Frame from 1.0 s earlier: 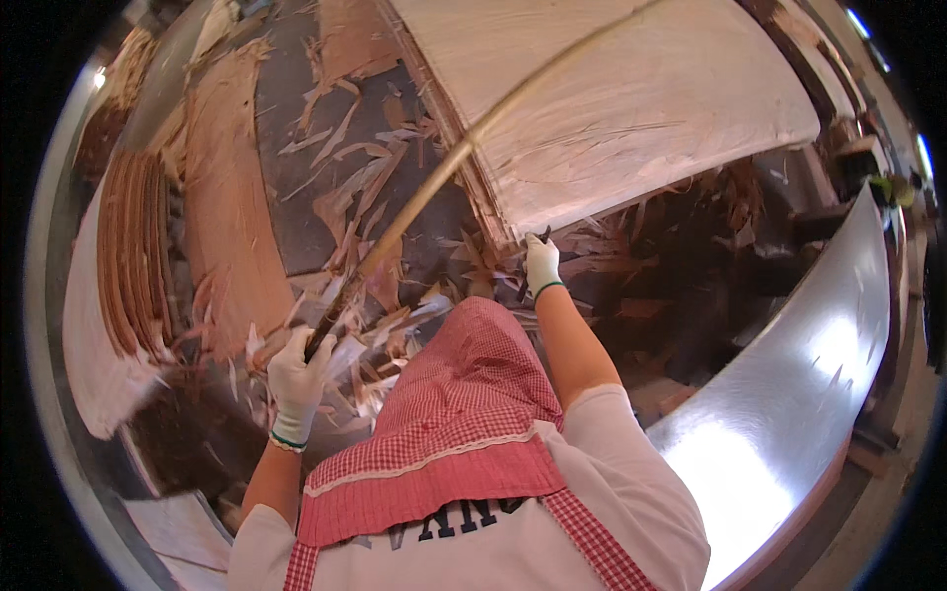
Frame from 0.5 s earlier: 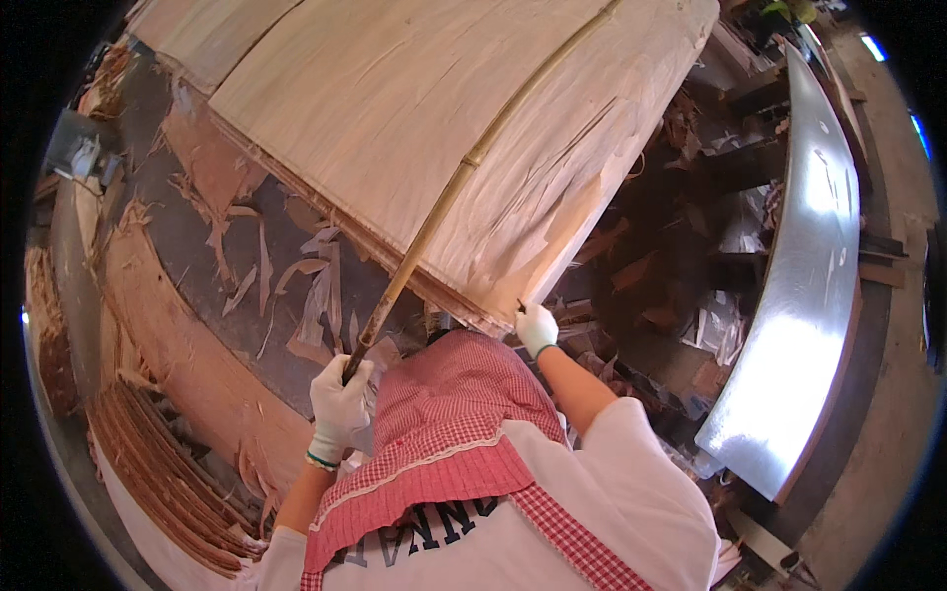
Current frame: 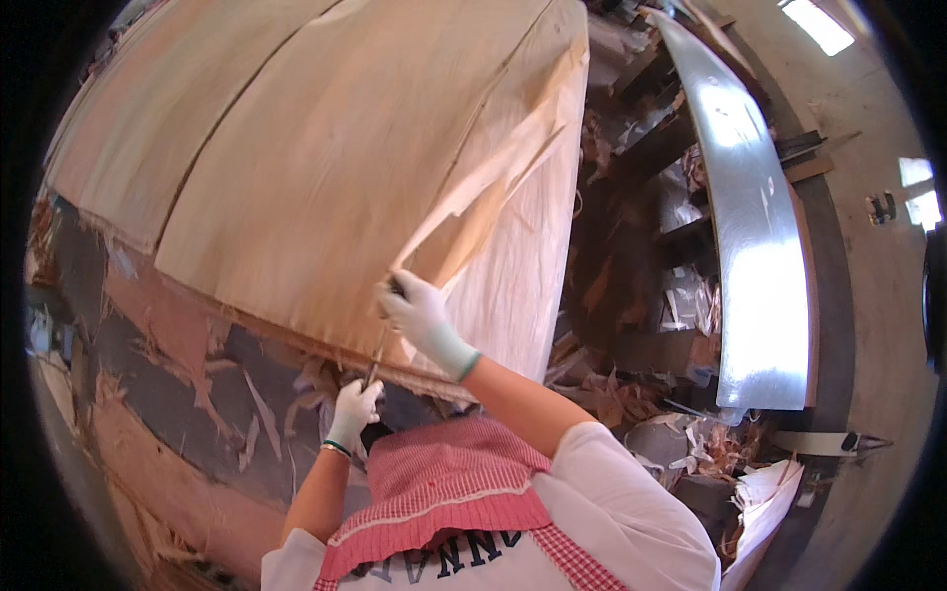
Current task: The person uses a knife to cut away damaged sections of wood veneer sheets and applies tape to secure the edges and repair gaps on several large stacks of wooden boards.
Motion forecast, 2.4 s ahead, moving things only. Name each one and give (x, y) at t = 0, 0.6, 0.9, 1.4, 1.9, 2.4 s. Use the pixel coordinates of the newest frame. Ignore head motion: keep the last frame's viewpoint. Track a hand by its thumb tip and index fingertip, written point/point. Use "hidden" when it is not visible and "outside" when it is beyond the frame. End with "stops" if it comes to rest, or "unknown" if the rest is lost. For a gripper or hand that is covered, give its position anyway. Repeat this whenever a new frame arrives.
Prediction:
bamboo pole: (376, 359) (360, 377) (311, 352) (359, 406) (592, 549) (726, 496)
small dark knife: (395, 285) (297, 277) (310, 320) (375, 308) (621, 470) (754, 448)
large wood veneer sheet: (370, 170) (276, 126) (205, 148) (238, 135) (376, 238) (632, 386)
left hand: (380, 387)/(379, 396) (363, 382)/(362, 385) (319, 367)/(319, 372) (355, 386)/(365, 381) (216, 395)/(235, 377) (400, 416)/(393, 406)
right hand: (382, 289)/(383, 297) (289, 287)/(303, 292) (292, 325)/(311, 333) (361, 305)/(369, 312) (596, 465)/(593, 456) (743, 448)/(742, 442)

